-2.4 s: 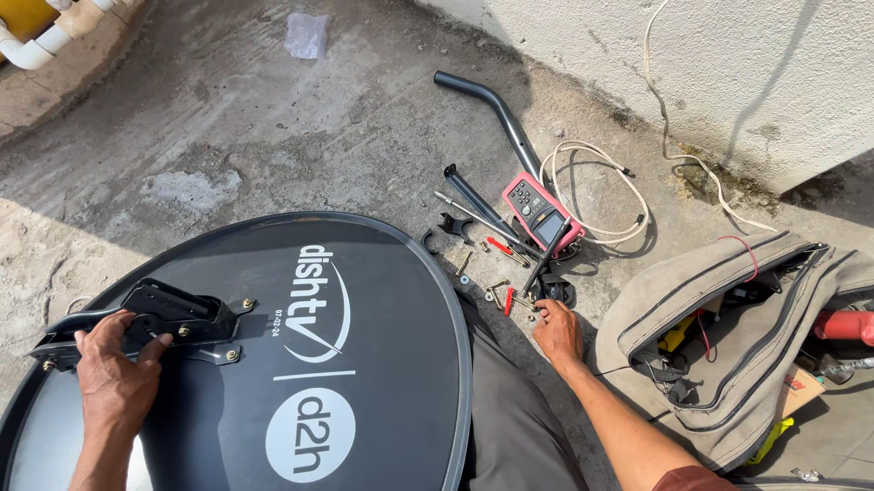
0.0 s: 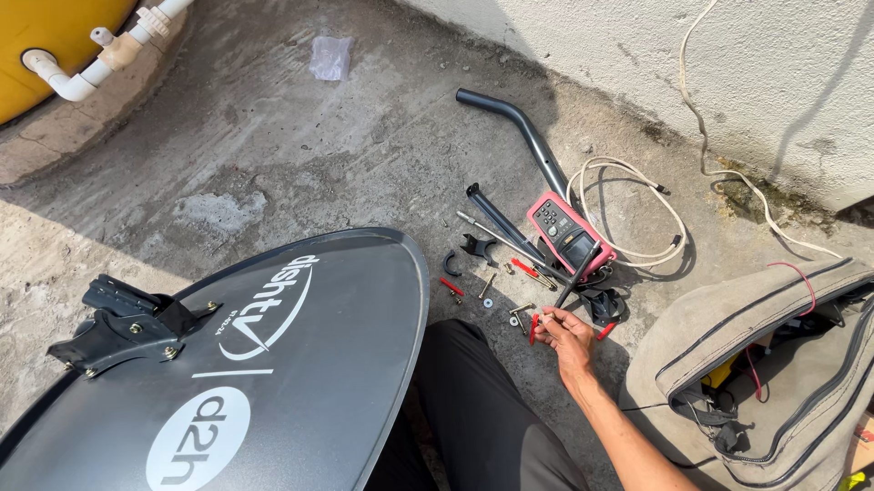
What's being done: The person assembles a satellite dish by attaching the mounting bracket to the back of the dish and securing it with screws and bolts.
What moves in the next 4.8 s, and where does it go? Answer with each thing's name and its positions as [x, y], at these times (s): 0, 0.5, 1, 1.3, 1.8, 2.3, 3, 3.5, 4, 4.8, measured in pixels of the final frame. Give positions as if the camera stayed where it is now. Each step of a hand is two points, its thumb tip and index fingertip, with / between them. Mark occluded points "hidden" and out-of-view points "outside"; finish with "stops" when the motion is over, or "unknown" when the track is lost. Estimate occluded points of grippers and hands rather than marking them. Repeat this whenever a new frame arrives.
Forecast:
short brass bolt: [538, 318] [532, 306] [517, 326] [437, 423] outside outside outside outside outside outside
right hand: [547, 320]/[544, 308] [533, 312]/[532, 299] [518, 334]/[515, 316] [449, 429]/[440, 403] outside outside outside outside outside outside/[354, 488]

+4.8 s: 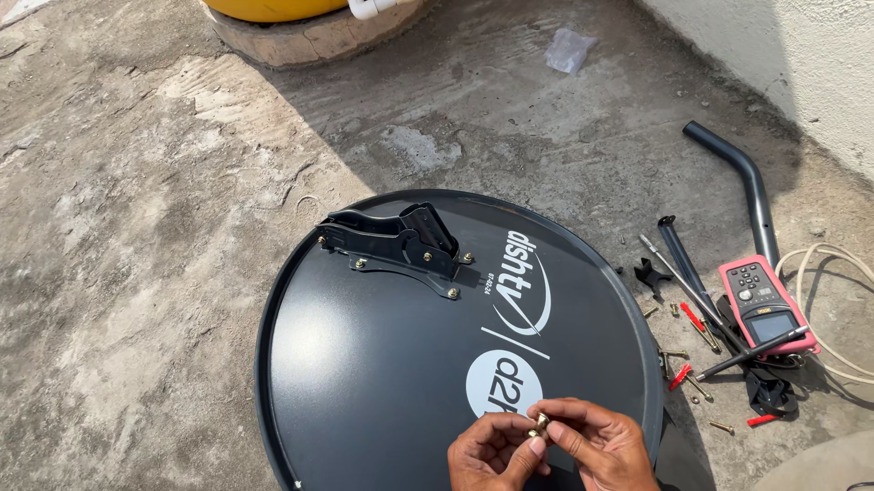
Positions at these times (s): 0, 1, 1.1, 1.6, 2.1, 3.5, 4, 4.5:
short brass bolt: [538, 427] [549, 434] [552, 440] [523, 444] hidden hidden hidden hidden
left hand: [539, 436]/[533, 421] [548, 444]/[543, 428] [549, 451]/[545, 435] [521, 447]/[516, 433] [529, 451]/[520, 429] unknown
right hand: [557, 425]/[547, 409] [566, 431]/[559, 417] [567, 437]/[559, 424] [543, 429]/[534, 418] [573, 434]/[558, 415] [637, 343]/[635, 332] [662, 331]/[662, 321] [767, 427]/[758, 414]

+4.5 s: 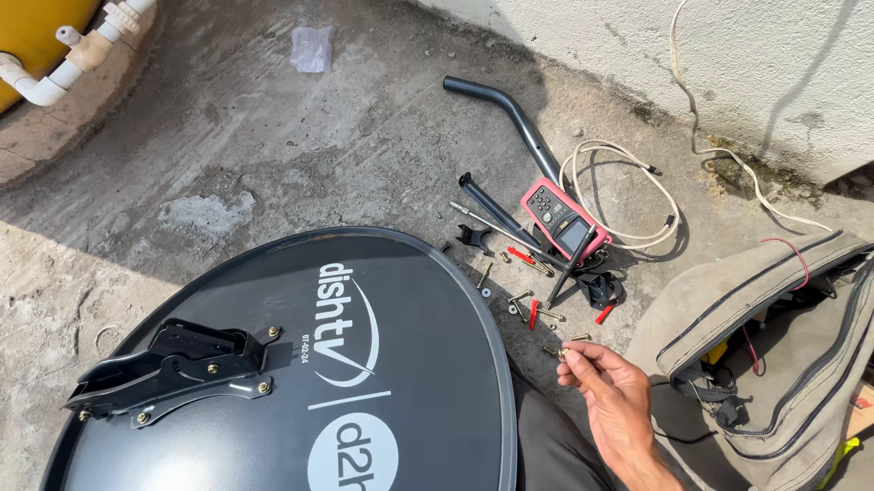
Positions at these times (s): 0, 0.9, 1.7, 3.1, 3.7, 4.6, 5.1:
small brass nut: [561, 353] outside outside outside outside outside outside
right hand: [573, 360]/[565, 348] outside outside outside outside outside outside

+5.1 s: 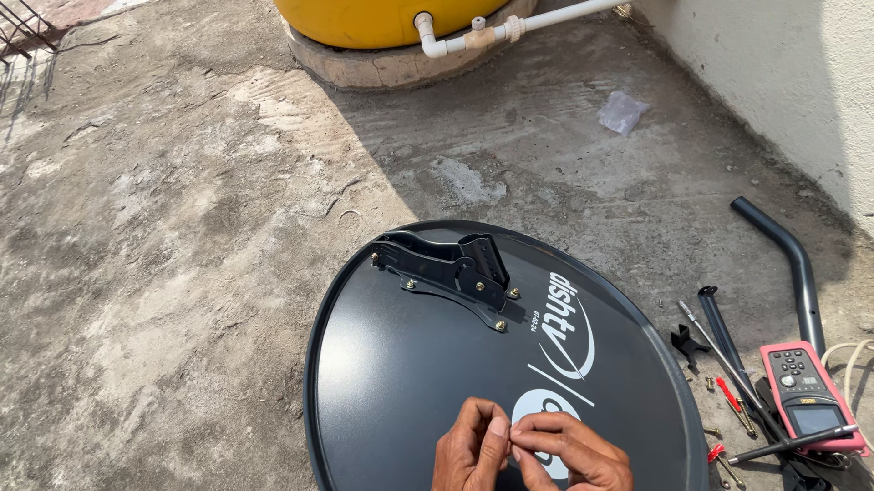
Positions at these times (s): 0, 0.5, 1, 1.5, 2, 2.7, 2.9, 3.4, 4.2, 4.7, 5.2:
small brass nut: [502, 400] [501, 362] [500, 326] [490, 271] [497, 264] [495, 265] [495, 265] [507, 263] [502, 238] [524, 241] [470, 249]
left hand: [494, 414]/[504, 436] [494, 356]/[497, 408] [495, 313]/[498, 346] [468, 256]/[469, 276] [464, 232]/[468, 220] [468, 243]/[470, 229] [467, 241]/[462, 222] [462, 242]/[463, 224] [471, 259]/[468, 221] [465, 252]/[468, 223] [467, 252]/[472, 219]
right hand: [516, 448]/[511, 435] [504, 390]/[504, 378] [505, 333]/[504, 324] [492, 272]/[492, 266] [496, 269]/[497, 261] [495, 271]/[496, 264] [495, 271]/[497, 264] [506, 268]/[506, 258] [500, 241]/[502, 230] [524, 246]/[523, 236] [469, 260]/[470, 249]

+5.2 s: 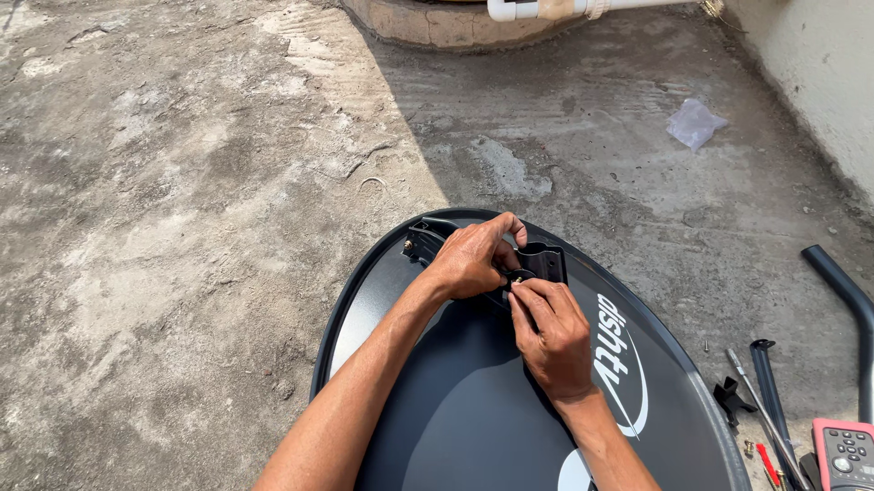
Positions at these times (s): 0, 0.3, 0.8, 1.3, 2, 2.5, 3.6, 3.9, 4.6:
right hand: [512, 297]/[516, 285] [512, 288]/[519, 276] [514, 290]/[521, 278] [514, 288]/[521, 278] [512, 289]/[515, 280] [514, 287]/[515, 275] [517, 286]/[523, 276] [512, 295]/[526, 288] [510, 297]/[531, 306]

